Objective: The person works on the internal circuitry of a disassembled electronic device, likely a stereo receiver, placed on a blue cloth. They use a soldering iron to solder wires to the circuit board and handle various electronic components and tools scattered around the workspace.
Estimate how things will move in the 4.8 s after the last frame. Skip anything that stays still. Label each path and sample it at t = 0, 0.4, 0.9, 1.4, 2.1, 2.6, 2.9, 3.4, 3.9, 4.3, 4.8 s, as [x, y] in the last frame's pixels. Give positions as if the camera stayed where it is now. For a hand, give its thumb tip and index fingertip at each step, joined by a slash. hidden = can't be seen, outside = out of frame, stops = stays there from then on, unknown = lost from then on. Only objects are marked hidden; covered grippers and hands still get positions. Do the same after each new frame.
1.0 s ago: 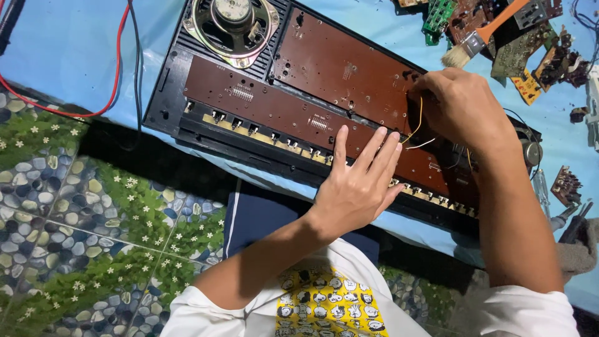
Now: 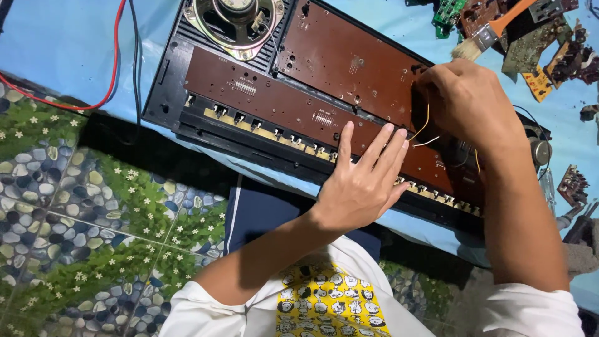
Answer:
left hand: [408, 184]/[404, 140] [408, 185]/[405, 141] [407, 184]/[405, 139] [409, 185]/[405, 141] [408, 184]/[404, 140] [408, 185]/[403, 141] [407, 184]/[403, 140] [407, 184]/[404, 141] [410, 186]/[407, 144] [407, 184]/[404, 146] [348, 238]/[352, 265]
right hand: [433, 93]/[427, 80] [425, 89]/[422, 79] [428, 96]/[422, 82] [436, 97]/[419, 84] [429, 98]/[424, 68] [435, 100]/[427, 81] [438, 104]/[422, 79] [432, 99]/[420, 78] [434, 94]/[418, 85] [442, 93]/[429, 78] [498, 97]/[498, 53]

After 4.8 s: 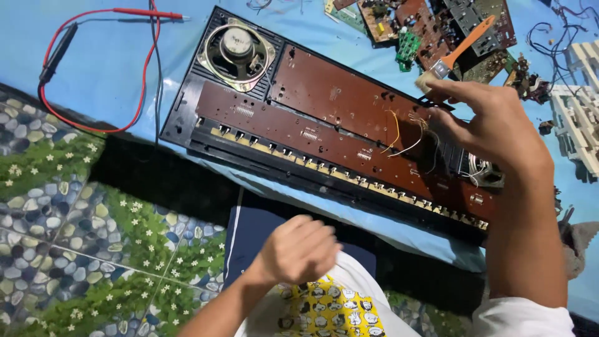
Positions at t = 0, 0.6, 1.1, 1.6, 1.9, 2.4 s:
short thin grey wire: hidden hidden hidden outside [331, 94] [345, 236]
left hand: [334, 239]/[334, 251] [271, 214]/[263, 224] [269, 221]/[262, 234] [267, 223]/[258, 238] [280, 222]/[281, 216] [324, 230]/[325, 230]
right hand: [439, 113]/[430, 81] [360, 2]/outside [324, 5]/[328, 5] [343, 0]/[347, 1] [356, 127]/[352, 122] [361, 250]/[362, 249]

